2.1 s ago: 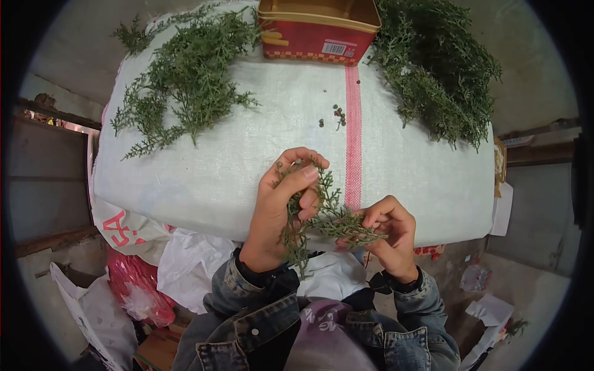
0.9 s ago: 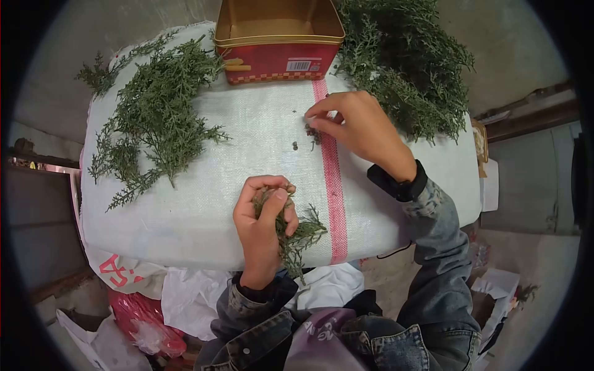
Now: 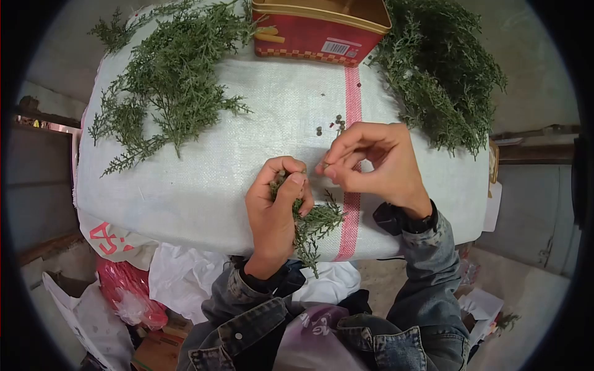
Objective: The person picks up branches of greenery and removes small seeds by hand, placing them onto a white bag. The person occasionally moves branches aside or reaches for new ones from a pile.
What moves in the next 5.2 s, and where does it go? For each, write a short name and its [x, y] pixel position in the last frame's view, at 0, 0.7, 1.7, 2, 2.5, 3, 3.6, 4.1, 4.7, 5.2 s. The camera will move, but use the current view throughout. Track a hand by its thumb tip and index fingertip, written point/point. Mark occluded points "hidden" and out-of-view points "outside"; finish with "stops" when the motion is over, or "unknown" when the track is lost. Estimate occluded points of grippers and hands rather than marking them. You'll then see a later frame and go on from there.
small round cypress seed: [322, 166] hidden hidden [315, 167] [323, 178] [330, 177] [334, 184] [328, 189] [321, 192] [312, 186]
left hand: [298, 173]/[300, 168] [292, 159]/[292, 156] [298, 164]/[303, 163] [304, 169]/[306, 165] [310, 179]/[311, 173] [320, 182]/[321, 176] [325, 186]/[323, 178] [318, 189]/[316, 176] [313, 192]/[306, 189] [306, 189]/[301, 181]
right hand: [338, 171]/[336, 162] [321, 152]/[317, 145] [366, 155]/[361, 142] [330, 171]/[325, 155] [333, 185]/[332, 169] [336, 189]/[334, 167] [337, 194]/[345, 179] [332, 202]/[334, 181] [327, 204]/[330, 185] [324, 202]/[316, 164]

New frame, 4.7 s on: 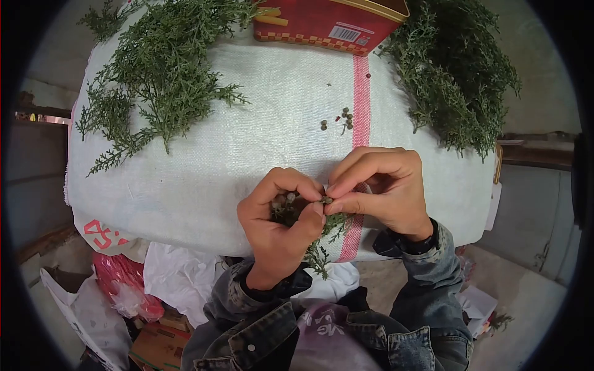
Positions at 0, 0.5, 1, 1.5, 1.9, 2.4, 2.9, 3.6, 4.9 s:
bunch of cypress sprigs with seeds: [306, 221] [300, 217] [269, 215] [222, 241] [213, 233] [248, 248] [264, 240] [283, 243] [283, 252]
forked cypress sprig: hidden hidden hidden hidden outside [304, 207] [316, 247] [320, 263] hidden
slender cypress sprig: hidden hidden hidden hidden [282, 84] [266, 119] stops
small round cypress seed: [327, 199] [316, 192] hidden hidden hidden hidden hidden hidden hidden
left hand: [318, 199]/[309, 194] [309, 195]/[304, 185] [243, 176]/[252, 158] [196, 199]/[223, 213] [177, 180]/[209, 173] [234, 208]/[251, 171] [259, 202]/[272, 177] [269, 208]/[282, 201] [272, 216]/[273, 207]
right hand: [332, 213]/[337, 192] [329, 211]/[323, 167] [270, 252]/[255, 120] outside outside [338, 247]/[342, 242] [345, 253]/[363, 252] [352, 290]/[370, 256] [341, 130]/[334, 119]

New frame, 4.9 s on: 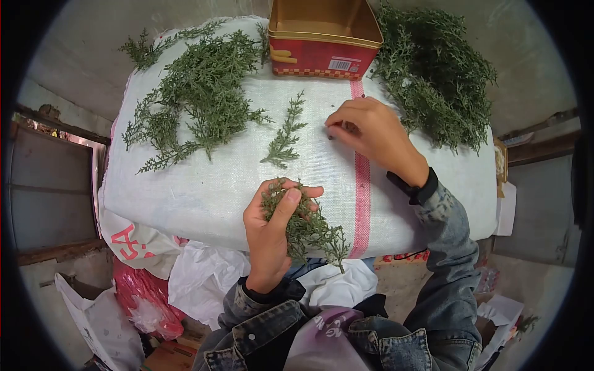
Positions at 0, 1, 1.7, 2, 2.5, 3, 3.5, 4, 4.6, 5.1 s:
left hand: [293, 191]/[294, 187] [315, 204]/[307, 201] [318, 200]/[312, 194] [317, 198]/[311, 194] [315, 203]/[308, 200] [314, 201]/[307, 197] [312, 197]/[307, 193] [310, 195]/[306, 193] [278, 188]/[281, 189] [288, 193]/[289, 194]
right hand: [340, 135]/[335, 127] [336, 207]/[325, 194] [335, 201]/[332, 186] [334, 201]/[332, 187] [328, 209]/[326, 194] [325, 208]/[326, 194] [324, 204]/[323, 190] [328, 202]/[326, 188] [394, 166]/[395, 162] [345, 138]/[341, 131]

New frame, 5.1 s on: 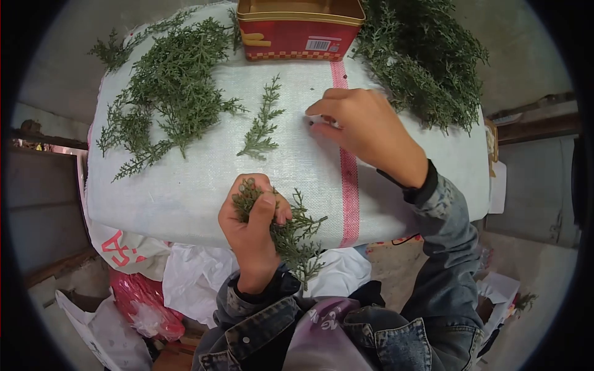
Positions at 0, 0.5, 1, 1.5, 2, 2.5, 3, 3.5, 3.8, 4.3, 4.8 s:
bunch of cypress sprigs with seeds: [283, 224] [275, 226] [288, 229] [298, 221] [306, 219] [306, 218] [306, 215] [303, 214] [302, 211] [297, 215] [228, 247]
small round cypress seed: [311, 122] [306, 185] [302, 201] [326, 185] [324, 193] [324, 191] [325, 189] [321, 188] [319, 184] [307, 178] hidden
left hand: [266, 189]/[267, 191] [266, 192]/[266, 194] [293, 204]/[288, 203] [313, 195]/[301, 193] [311, 191]/[305, 193] [314, 193]/[305, 189] [317, 194]/[310, 191] [314, 188]/[307, 186] [313, 186]/[305, 185] [296, 180]/[292, 178] [216, 209]/[201, 210]
right hand: [326, 123]/[322, 115] [326, 187]/[314, 181] [317, 204]/[305, 195] [331, 187]/[313, 180] [327, 199]/[315, 183] [324, 197]/[314, 180] [329, 195]/[325, 182] [325, 194]/[321, 178] [322, 191]/[319, 177] [314, 186]/[302, 170] [267, 171]/[253, 131]

